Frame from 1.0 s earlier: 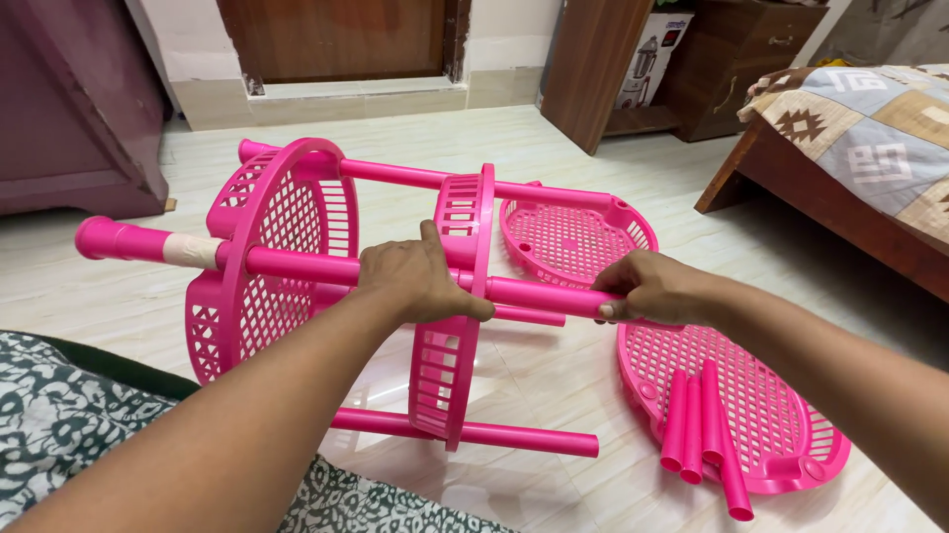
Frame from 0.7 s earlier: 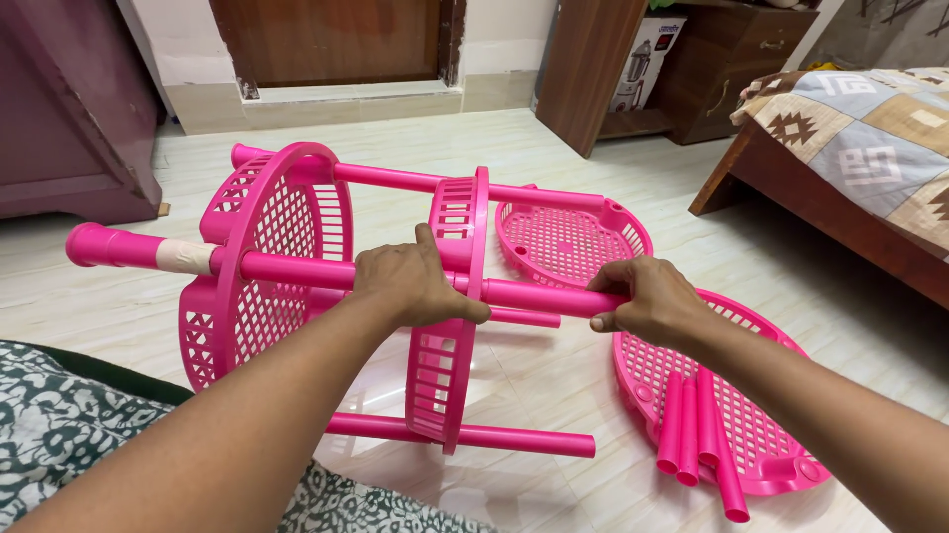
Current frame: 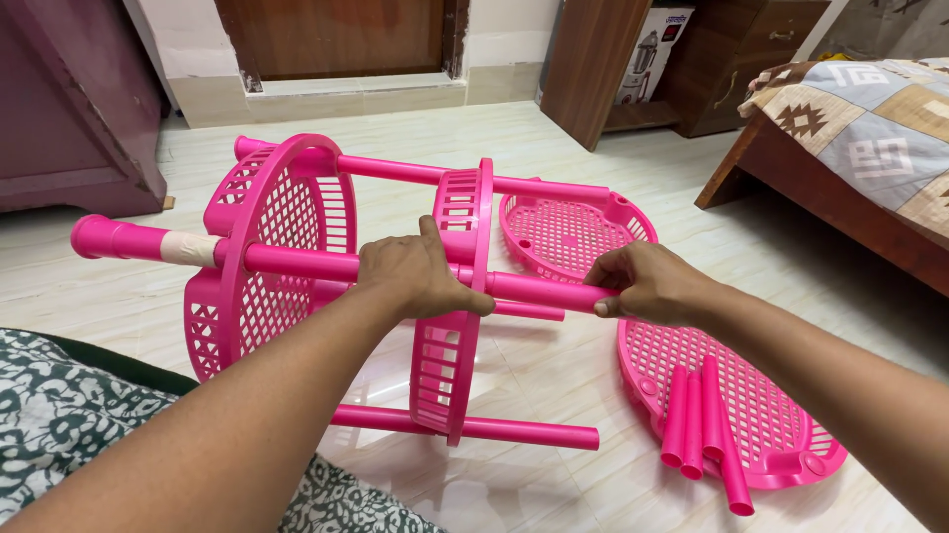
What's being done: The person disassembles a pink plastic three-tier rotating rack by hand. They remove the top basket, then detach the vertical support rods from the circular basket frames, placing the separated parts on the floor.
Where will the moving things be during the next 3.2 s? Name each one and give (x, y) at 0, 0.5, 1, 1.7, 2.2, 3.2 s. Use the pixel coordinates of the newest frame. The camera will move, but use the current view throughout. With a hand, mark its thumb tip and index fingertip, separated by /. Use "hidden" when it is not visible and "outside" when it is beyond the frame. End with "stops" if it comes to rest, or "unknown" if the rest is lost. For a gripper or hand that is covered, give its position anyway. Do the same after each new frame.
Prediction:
pink plastic rod: (555, 293) (556, 295) (599, 292) (761, 445) (754, 466) (713, 430)
pink tiered basket rack: (378, 292) (377, 290) (378, 291) (392, 286) (397, 289) (381, 288)
left hand: (486, 314)/(423, 222) (488, 314)/(424, 224) (489, 315)/(422, 224) (486, 309)/(419, 239) (490, 311)/(422, 242) (503, 291)/(453, 192)
right hand: (595, 311)/(588, 294) (595, 332)/(601, 293) (631, 340)/(642, 314) (758, 450)/(763, 457) (747, 482)/(774, 476) (530, 433)/(518, 426)

